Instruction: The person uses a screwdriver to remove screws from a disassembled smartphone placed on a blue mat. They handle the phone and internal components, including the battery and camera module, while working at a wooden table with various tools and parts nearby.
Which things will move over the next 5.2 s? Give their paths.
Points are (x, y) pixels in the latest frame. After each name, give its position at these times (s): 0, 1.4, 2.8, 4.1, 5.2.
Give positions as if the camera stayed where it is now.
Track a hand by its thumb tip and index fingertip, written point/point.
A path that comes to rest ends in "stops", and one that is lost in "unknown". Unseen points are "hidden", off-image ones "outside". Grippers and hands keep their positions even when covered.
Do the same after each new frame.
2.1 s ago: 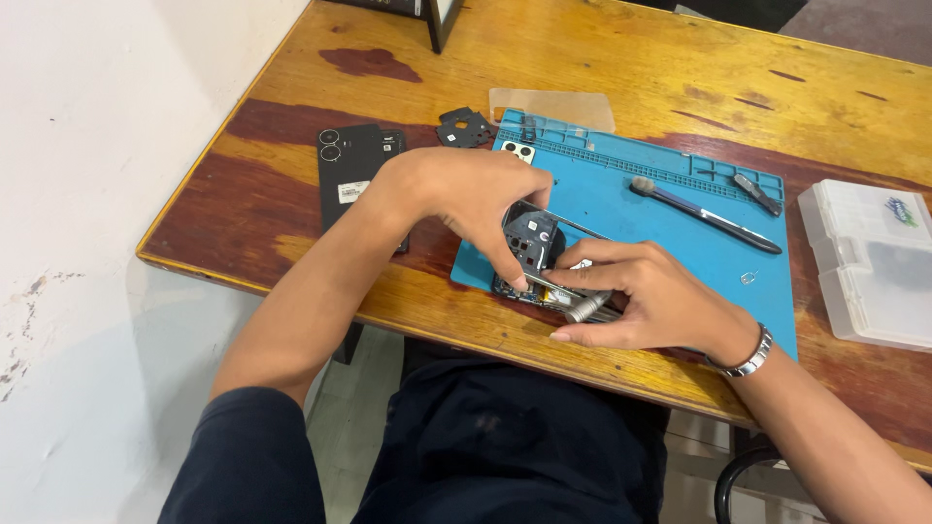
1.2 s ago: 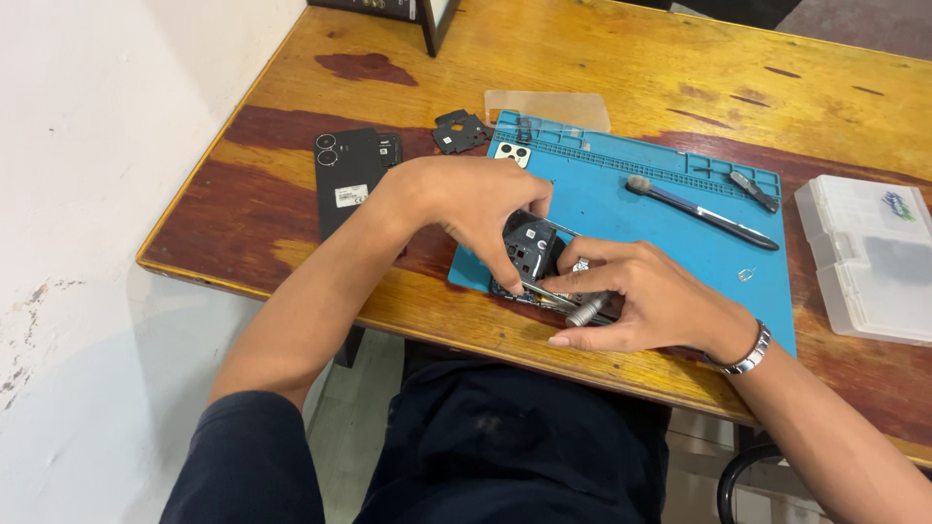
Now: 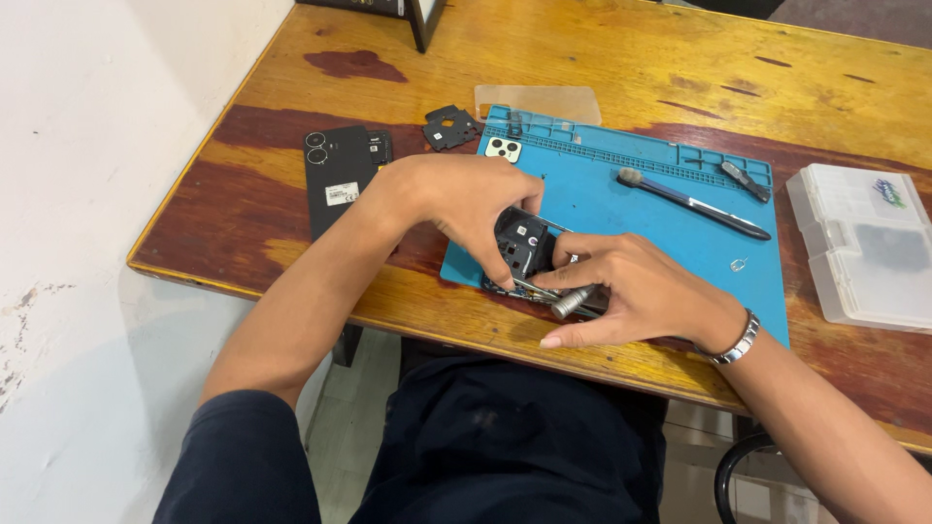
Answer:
opened smartphone with exposed battery: (558, 266) (568, 276) (589, 166) (614, 131) (582, 159)
silver precision screwdriver: (562, 300) hidden (696, 261) stops
left hand: (498, 288)/(517, 220) (499, 315)/(508, 232) (555, 134)/(555, 139) (536, 96)/(558, 114) (532, 84)/(542, 118)
right hand: (551, 351)/(538, 288) (620, 227)/(640, 222) (686, 151)/(657, 186) (709, 139)/(672, 172) (677, 163)/(648, 171)

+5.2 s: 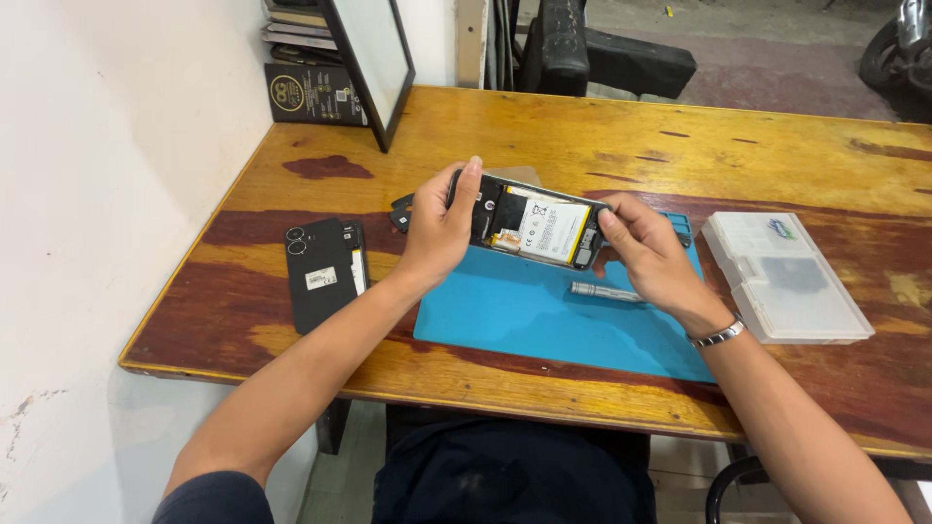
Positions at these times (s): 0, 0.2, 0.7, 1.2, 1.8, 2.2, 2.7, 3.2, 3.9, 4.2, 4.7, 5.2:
opened smartphone with exposed battery: (529, 221) (530, 223) (539, 238) (548, 232) (550, 246) (554, 260) (546, 250) (543, 241) (547, 291) (544, 291) (550, 269) (551, 270)
left hand: (477, 168)/(491, 193) (476, 168)/(487, 197) (492, 182)/(509, 209) (521, 223)/(523, 211) (528, 233)/(531, 222) (544, 244)/(546, 235) (520, 215)/(518, 219) (490, 185)/(499, 204) (551, 249)/(546, 264) (545, 236)/(547, 249) (525, 200)/(540, 196) (542, 215)/(556, 207)
right hand: (606, 217)/(586, 225) (602, 215)/(582, 220) (599, 213)/(585, 232) (592, 239)/(590, 226) (577, 247)/(575, 232) (569, 254)/(567, 242) (576, 241)/(576, 234) (600, 208)/(581, 230) (606, 202)/(578, 244) (590, 220)/(571, 237) (577, 229)/(573, 197) (601, 210)/(584, 222)

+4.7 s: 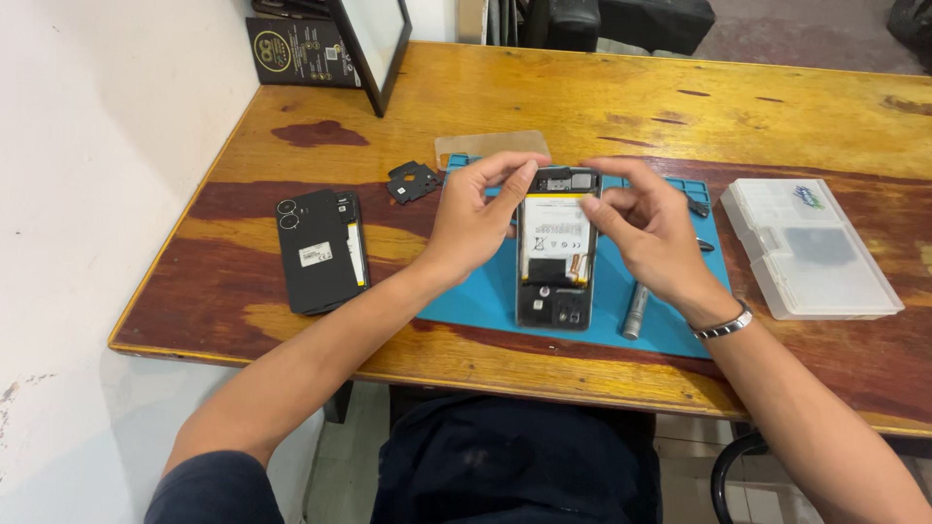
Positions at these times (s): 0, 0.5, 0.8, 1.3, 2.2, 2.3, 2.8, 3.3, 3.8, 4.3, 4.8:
opened smartphone with exposed battery: (558, 247) (560, 249) (559, 248) (554, 245) (529, 248) (528, 250) (519, 252) (519, 232) (536, 244) (534, 248) (545, 258)
left hand: (532, 173)/(548, 168) (551, 189)/(566, 180) (559, 186)/(572, 179) (552, 175)/(559, 167) (546, 189)/(542, 192) (539, 185)/(536, 189) (533, 224)/(499, 210) (531, 187)/(498, 192) (538, 239)/(539, 225) (534, 233)/(526, 225) (559, 256)/(558, 248)
right hand: (587, 204)/(584, 169) (615, 183)/(595, 197) (616, 186)/(602, 195) (598, 186)/(589, 168) (551, 240)/(559, 252) (546, 237)/(553, 249) (534, 293)/(560, 318) (546, 260)/(567, 277) (555, 261)/(588, 280) (562, 265)/(609, 283) (562, 272)/(584, 289)

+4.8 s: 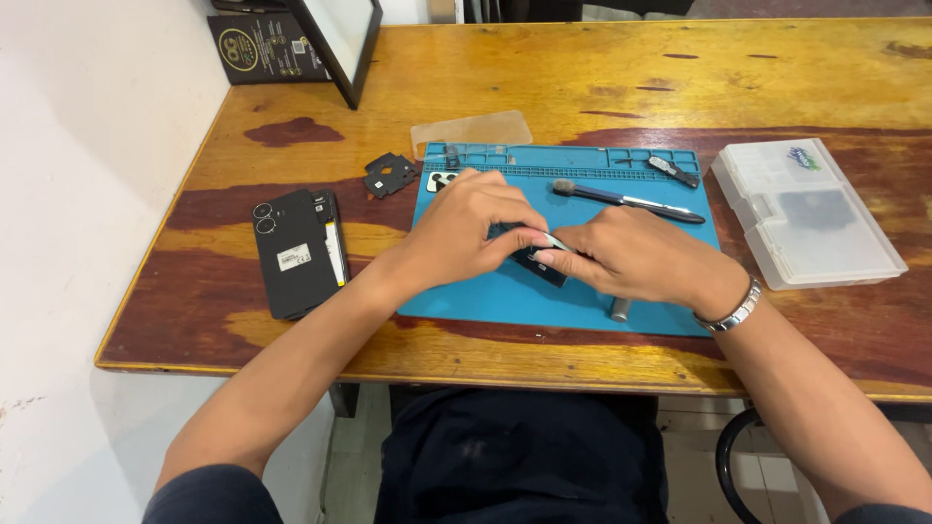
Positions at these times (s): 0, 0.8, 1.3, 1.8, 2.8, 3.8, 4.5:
opened smartphone with exposed battery: (527, 246) (519, 222) (510, 222) (510, 227) (501, 199) (494, 218) (510, 241)
left hand: (540, 243)/(539, 235) (538, 235)/(529, 199) (541, 262)/(515, 233) (532, 270)/(521, 224) (470, 120)/(484, 135) (490, 189)/(491, 186) (530, 234)/(513, 232)
right hand: (544, 260)/(571, 275) (543, 259)/(585, 251) (542, 260)/(571, 269) (531, 263)/(569, 274) (524, 223)/(552, 222) (500, 262)/(542, 266) (517, 246)/(547, 258)

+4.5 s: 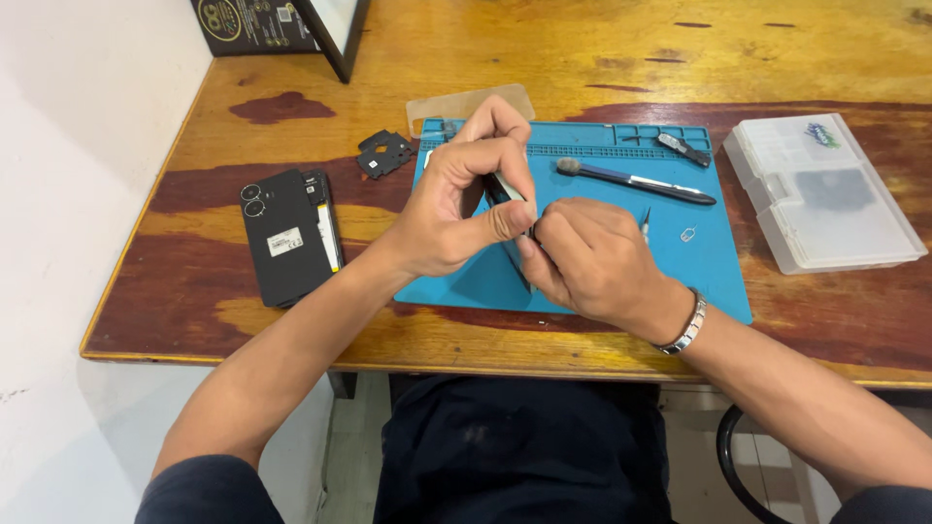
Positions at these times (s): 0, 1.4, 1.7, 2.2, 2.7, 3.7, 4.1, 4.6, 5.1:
opened smartphone with exposed battery: (513, 230) (491, 207) (492, 206) (467, 178) (474, 186) (498, 201) (508, 211) (529, 163) (556, 145)
left hand: (534, 224)/(516, 220) (504, 156)/(487, 155) (501, 166)/(482, 156) (423, 79)/(422, 112) (428, 92)/(441, 120) (542, 230)/(528, 220) (504, 192)/(503, 174) (450, 116)/(467, 149) (507, 178)/(478, 91)
right hand: (520, 234)/(552, 247) (500, 241)/(539, 248) (507, 237)/(543, 247) (516, 243)/(543, 240) (519, 246)/(538, 246) (526, 246)/(552, 255) (542, 227)/(572, 247) (606, 144)/(581, 180) (629, 118)/(621, 165)

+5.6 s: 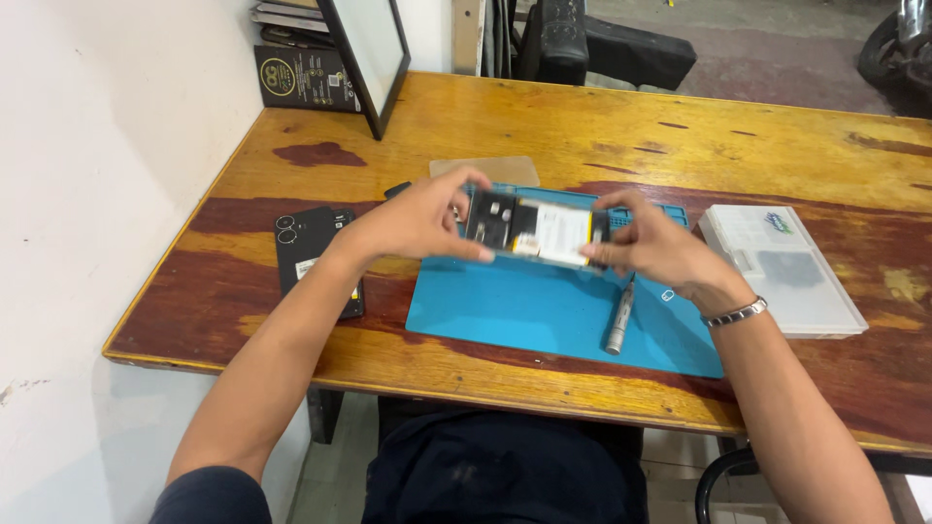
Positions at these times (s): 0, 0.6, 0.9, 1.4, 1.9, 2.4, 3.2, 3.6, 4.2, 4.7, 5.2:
opened smartphone with exposed battery: (537, 230) (529, 295) stops
silver precision screwdriver: (622, 313) (622, 313) (622, 313) (612, 314) (613, 214) (644, 182) (717, 197) (708, 204) (684, 199) (674, 200) (657, 202)
left hand: (483, 261)/(489, 190) (456, 327)/(473, 256) (487, 297)/(490, 257) (523, 244)/(516, 242) (570, 228)/(557, 232) (573, 260)/(566, 253) (589, 320)/(587, 308) (567, 264)/(565, 261) (572, 210)/(583, 231) (571, 210)/(582, 232) (576, 219)/(591, 232)
right hand: (588, 253)/(598, 217) (568, 325)/(577, 278) (616, 302)/(600, 264) (663, 323)/(640, 299) (624, 232)/(622, 219) (626, 193)/(650, 129) (612, 205)/(624, 155) (614, 201)/(639, 140) (621, 189)/(685, 142) (625, 181)/(701, 153) (612, 181)/(676, 150)

